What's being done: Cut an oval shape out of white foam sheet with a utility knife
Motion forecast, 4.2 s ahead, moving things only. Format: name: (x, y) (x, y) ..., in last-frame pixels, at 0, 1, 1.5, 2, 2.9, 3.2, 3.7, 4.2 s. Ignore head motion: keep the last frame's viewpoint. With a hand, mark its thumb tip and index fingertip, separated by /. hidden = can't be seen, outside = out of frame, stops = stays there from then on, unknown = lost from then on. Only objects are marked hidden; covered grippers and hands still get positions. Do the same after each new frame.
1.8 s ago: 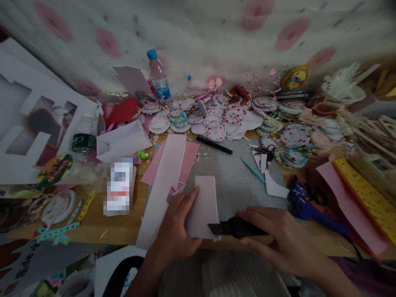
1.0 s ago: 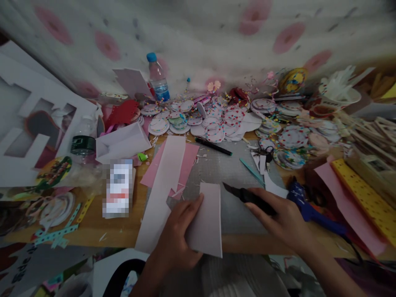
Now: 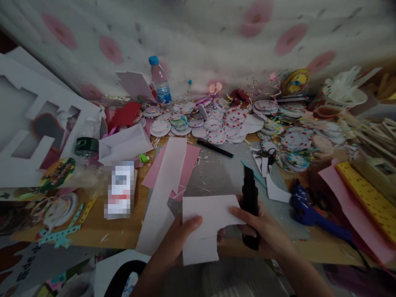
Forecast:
small white foam piece: (207, 221) (212, 198) (222, 227) (218, 210) (196, 203) (199, 206) (210, 218) (211, 217)
black utility knife: (250, 206) (247, 216) (255, 209) (256, 212) (254, 216) (235, 221) (233, 229) (231, 232)
left hand: (202, 215)/(214, 215) (199, 199)/(199, 205) (210, 211)/(209, 212) (208, 205)/(201, 190) (190, 207)/(188, 209) (192, 211)/(188, 216) (197, 221)/(206, 220) (197, 221)/(205, 213)
right hand: (230, 206)/(231, 205) (232, 212)/(232, 210) (230, 210)/(236, 215) (234, 204)/(239, 207) (242, 206)/(240, 204) (224, 213)/(221, 210) (237, 237)/(229, 237) (234, 238)/(227, 237)

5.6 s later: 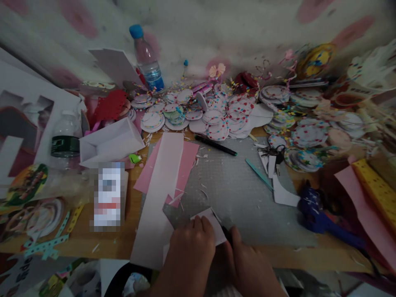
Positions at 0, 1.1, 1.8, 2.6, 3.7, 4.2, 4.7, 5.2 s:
small white foam piece: (212, 226) (212, 226) (209, 225) (195, 277) (195, 266) (178, 249) (218, 236) (222, 242)
black utility knife: (227, 234) (223, 226) (231, 238) (257, 255) (248, 256) (271, 252) (291, 248) (235, 244)
left hand: (194, 232)/(205, 222) (196, 232)/(206, 226) (189, 240)/(204, 236) (206, 274)/(195, 236) (207, 263)/(202, 240) (186, 239)/(183, 232) (203, 243)/(211, 245) (204, 248)/(213, 231)
right hand: (226, 238)/(224, 238) (224, 235)/(221, 228) (227, 246)/(224, 245) (229, 257)/(234, 238) (226, 237)/(230, 227) unknown

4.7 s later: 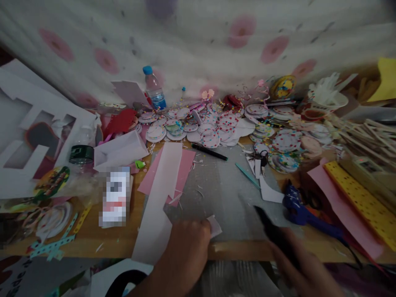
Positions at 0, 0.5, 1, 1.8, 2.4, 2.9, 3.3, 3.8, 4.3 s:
small white foam piece: (212, 227) (216, 235) (218, 235) (192, 219) (176, 259) (214, 248) (249, 199) (199, 196) (271, 217)
black utility knife: (277, 237) (230, 239) (227, 235) (235, 233) (280, 236) (259, 248) (288, 197) (224, 189) (316, 216)
long white foam strip: (158, 199) (158, 199) (158, 199) (158, 199) (158, 199) (158, 199) (162, 202) (162, 201) (164, 207)
left hand: (199, 231)/(206, 237) (200, 239)/(209, 227) (203, 237)/(209, 227) (191, 222)/(195, 226) (176, 250)/(173, 243) (214, 230)/(208, 223) (163, 214)/(153, 200) (159, 208)/(149, 194) (159, 206)/(152, 197)
right hand: (263, 245)/(260, 235) (238, 253)/(223, 236) (243, 260)/(230, 242) (233, 238)/(229, 228) (255, 232)/(259, 225) (237, 234)/(240, 223) (262, 188)/(272, 187) (209, 185)/(214, 177) (288, 204)/(295, 204)

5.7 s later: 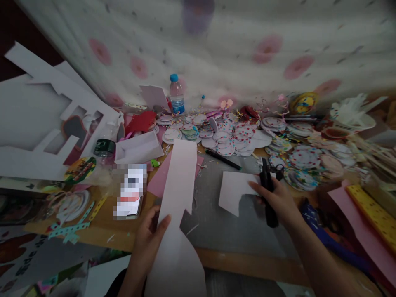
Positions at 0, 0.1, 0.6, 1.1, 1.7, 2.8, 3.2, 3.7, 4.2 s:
small white foam piece: (235, 190) (228, 190) (185, 180) (231, 185) (170, 189) stops
black utility knife: (269, 194) (261, 195) (214, 180) (271, 193) (231, 202) (280, 202) (273, 196) (276, 175) (293, 189)
long white foam strip: (176, 213) (177, 212) (154, 222) (176, 199) (175, 209) (189, 215) (188, 214) (204, 201) (193, 202)
black marker with green end: (223, 159) (223, 159) (223, 159) (223, 159) (223, 159) (223, 159) (223, 159) (223, 159) (236, 164)
black marker cap: (210, 153) (210, 153) (210, 153) (210, 153) (210, 153) (210, 153) (210, 153) (210, 153) (224, 152)
left hand: (171, 215)/(167, 208) (171, 215)/(167, 208) (150, 229)/(144, 220) (175, 195)/(171, 190) (170, 203)/(168, 197) (189, 207)/(185, 202) (185, 208)/(179, 203) (209, 211)/(193, 193) (192, 202)/(181, 194)
right hand: (250, 182)/(256, 179) (243, 183)/(249, 180) (200, 173)/(202, 164) (254, 180)/(260, 178) (219, 186)/(218, 181) (267, 203)/(268, 188) (264, 202)/(267, 183) (268, 175)/(264, 170) (243, 173)/(241, 172)

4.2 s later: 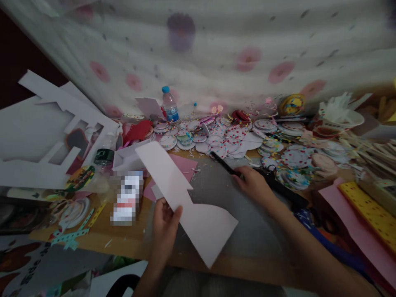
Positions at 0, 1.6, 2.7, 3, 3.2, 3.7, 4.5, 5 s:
long white foam strip: (184, 205) (189, 180) (189, 180) (189, 180) (187, 178) stops
black marker with green end: (227, 167) (237, 238) hidden hidden (250, 182) (230, 177) (235, 175) (233, 175)
black marker cap: (215, 156) (188, 236) (134, 227) (199, 235) (202, 191) (180, 165) (176, 162) (175, 163)
left hand: (182, 205)/(173, 198) (200, 234)/(203, 222) (150, 232)/(152, 236) (206, 234)/(196, 242) (213, 189)/(204, 198) (191, 165)/(183, 176) (187, 161)/(179, 173) (187, 162)/(179, 174)
right hand: (234, 175)/(233, 175) (228, 239)/(222, 226) unknown

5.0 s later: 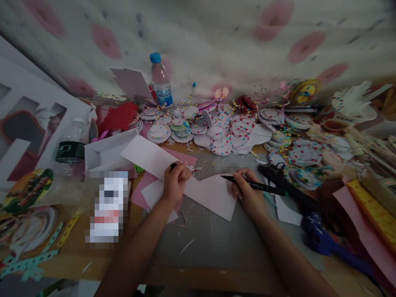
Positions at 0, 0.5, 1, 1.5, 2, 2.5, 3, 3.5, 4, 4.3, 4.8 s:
black marker with green end: (254, 185) (249, 182) (246, 183) (246, 183) (246, 185) (244, 185) (245, 188) (244, 190) (243, 191) (242, 191) (238, 190)
right hand: (235, 173)/(237, 178) (232, 171)/(240, 183) (227, 172)/(235, 183) (227, 171)/(235, 183) (227, 172)/(234, 183) (225, 173)/(233, 184) (225, 175)/(232, 185) (225, 175)/(231, 186) (224, 176)/(231, 187) (223, 175)/(229, 186) (217, 177)/(225, 186)

